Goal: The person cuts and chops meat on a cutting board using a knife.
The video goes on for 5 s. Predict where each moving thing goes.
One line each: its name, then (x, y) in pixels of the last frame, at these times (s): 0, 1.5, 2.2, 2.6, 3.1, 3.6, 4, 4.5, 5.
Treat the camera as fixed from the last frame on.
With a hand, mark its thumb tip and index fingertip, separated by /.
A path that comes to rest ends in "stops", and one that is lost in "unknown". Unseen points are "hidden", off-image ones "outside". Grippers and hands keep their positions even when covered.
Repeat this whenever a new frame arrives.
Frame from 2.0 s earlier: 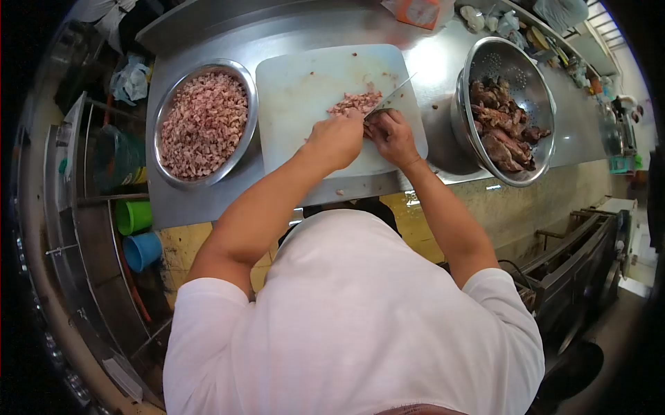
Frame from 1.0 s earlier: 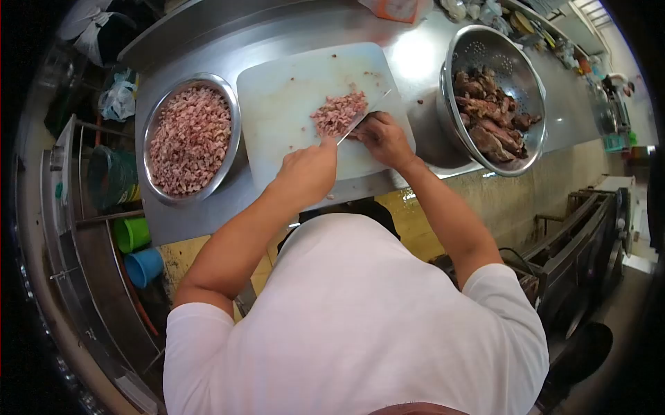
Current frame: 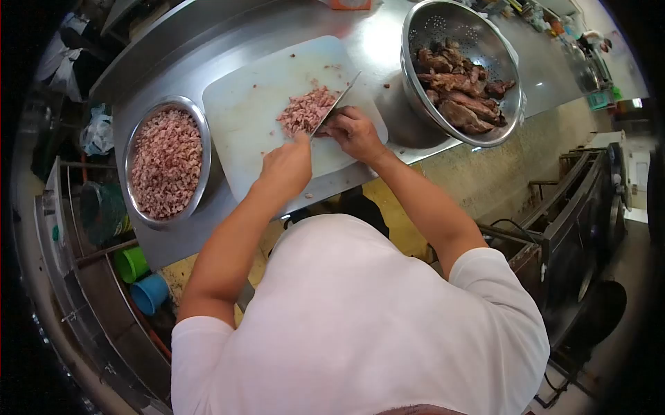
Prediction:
steel cleaver with wooden handle: (334, 107) (338, 111) (342, 114) (344, 115) (349, 110) (346, 126) (334, 123) (307, 109) (290, 119)
bunch of diced pink meat: (310, 112) (307, 115) (309, 116) (308, 117) (307, 118) (307, 117) (307, 117) (312, 121) (294, 120)
left hand: (297, 158)/(296, 150) (302, 167)/(301, 158) (301, 172)/(301, 160) (306, 168)/(306, 160) (310, 155)/(309, 146) (311, 176)/(308, 167) (307, 155)/(302, 153) (270, 151)/(269, 142) (294, 164)/(294, 165)
right hand: (335, 133)/(334, 128) (337, 132)/(338, 127) (343, 131)/(342, 125) (344, 137)/(344, 130) (347, 136)/(345, 131) (349, 141)/(349, 138) (347, 143)/(348, 127) (323, 144)/(339, 78) (294, 133)/(300, 99)

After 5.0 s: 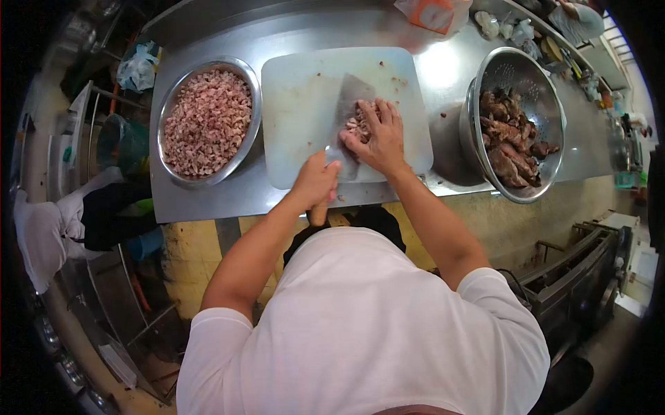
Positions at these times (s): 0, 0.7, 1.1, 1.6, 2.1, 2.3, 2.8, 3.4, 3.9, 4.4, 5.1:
steel cleaver with wooden handle: (348, 119) (175, 101) (161, 112) (292, 101) (334, 116) (341, 121) (202, 81) (358, 99) (356, 93) (353, 92) (351, 94)
bunch of diced pink meat: (359, 124) (173, 106) hidden hidden hidden hidden hidden hidden hidden hidden hidden
small white wiping cloth: hidden hidden hidden hidden (557, 168) (557, 168) (557, 168) (557, 168) (554, 170) (548, 166) (543, 165)
left hand: (339, 164)/(338, 165) (185, 152)/(187, 151) (164, 163)/(171, 160) (276, 152)/(270, 148) (317, 156)/(315, 154) (324, 157)/(321, 154) (208, 144)/(206, 129) (335, 147)/(333, 128) (338, 143)/(333, 118) (338, 143)/(332, 118) (338, 141)/(327, 119)
right hand: (348, 135)/(365, 103) (186, 100)/(188, 76) (258, 89)/(256, 81) (387, 72)/(378, 52) (402, 117)/(398, 108) (349, 106)/(348, 101) (309, 150)/(308, 128) (528, 207)/(536, 206) (549, 146)/(556, 143) (552, 151)/(554, 149) (549, 153)/(551, 150)

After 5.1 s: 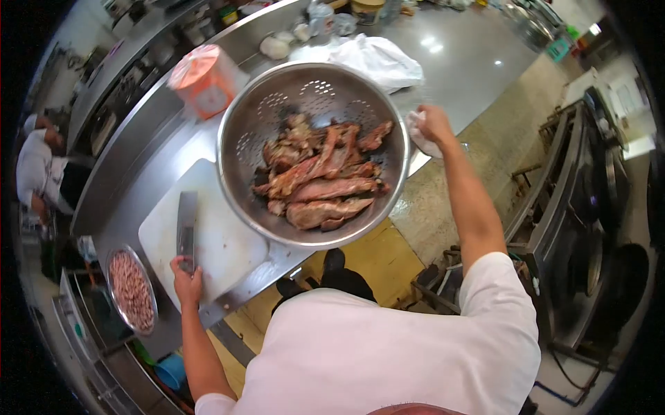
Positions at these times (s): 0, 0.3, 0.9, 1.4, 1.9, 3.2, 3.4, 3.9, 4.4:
steel cleaver with wooden handle: (186, 228) (186, 228) (189, 229) (172, 254) (180, 264) (189, 272) (194, 255) (185, 274) (182, 274)
small piece of browned meat: (376, 136) (376, 136) (328, 156) (214, 251) (202, 250) (207, 252) (207, 251) (203, 254) (199, 252)
small white wiping cloth: (422, 135) hidden hidden hidden hidden (422, 152) stops
left hand: (198, 268)/(182, 258) (198, 268)/(181, 258) (199, 272)/(184, 259) (180, 288)/(178, 279) (184, 294)/(183, 290) (185, 303)/(183, 300) (192, 288)/(189, 286) (185, 306)/(182, 303) (183, 312)/(183, 308)
right hand: (417, 118)/(420, 111) (369, 113)/(368, 100) (326, 169)/(346, 164) (204, 244)/(208, 236) (209, 244)/(204, 239) (213, 245)/(208, 243) (210, 243)/(205, 242) (203, 244)/(201, 241) (205, 245)/(203, 242)

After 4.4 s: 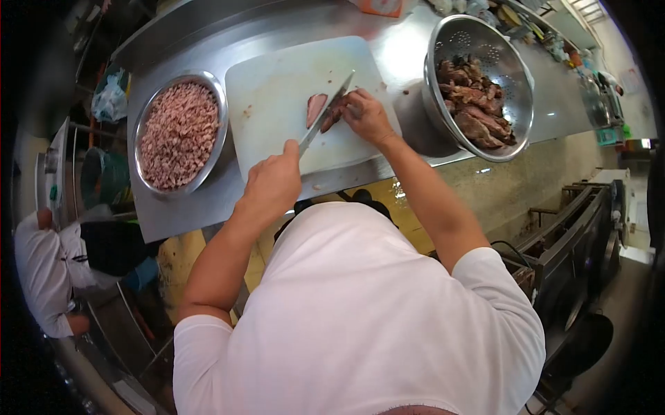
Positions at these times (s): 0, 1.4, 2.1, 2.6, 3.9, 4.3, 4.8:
steel cleaver with wooden handle: (324, 115) (277, 101) (356, 125) (350, 124) (324, 123) (335, 110) (342, 107)
small piece of browned meat: (327, 112) (331, 117) (348, 124) (351, 123) (332, 119) (334, 117) (339, 123)
left hand: (288, 165)/(287, 162) (261, 148)/(258, 150) (315, 166)/(313, 155) (316, 153)/(312, 148) (297, 179)/(292, 170) (303, 167)/(299, 157) (302, 161)/(301, 148)
right hand: (343, 107)/(343, 102) (340, 112)/(338, 106) (366, 126)/(365, 122) (367, 128)/(368, 119) (335, 131)/(332, 116) (335, 130)/(329, 118) (342, 136)/(340, 121)

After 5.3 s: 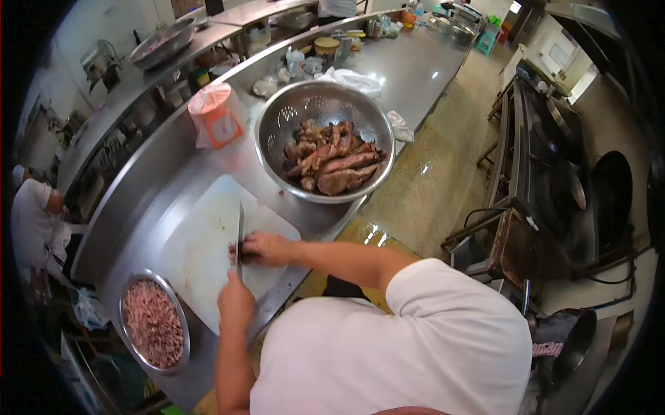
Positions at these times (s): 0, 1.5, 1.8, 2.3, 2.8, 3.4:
steel cleaver with wooden handle: (239, 238) (243, 238) (246, 230) (253, 233) (256, 233) (241, 260)
left hand: (237, 287)/(233, 281) (242, 288)/(238, 280) (242, 281)/(239, 273) (255, 284)/(249, 278) (255, 282)/(251, 276) (255, 287)/(255, 288)
right hand: (250, 265)/(241, 255) (261, 248)/(254, 242) (262, 247)/(256, 241) (264, 243)/(261, 240) (269, 242)/(267, 240) (236, 261)/(235, 233)

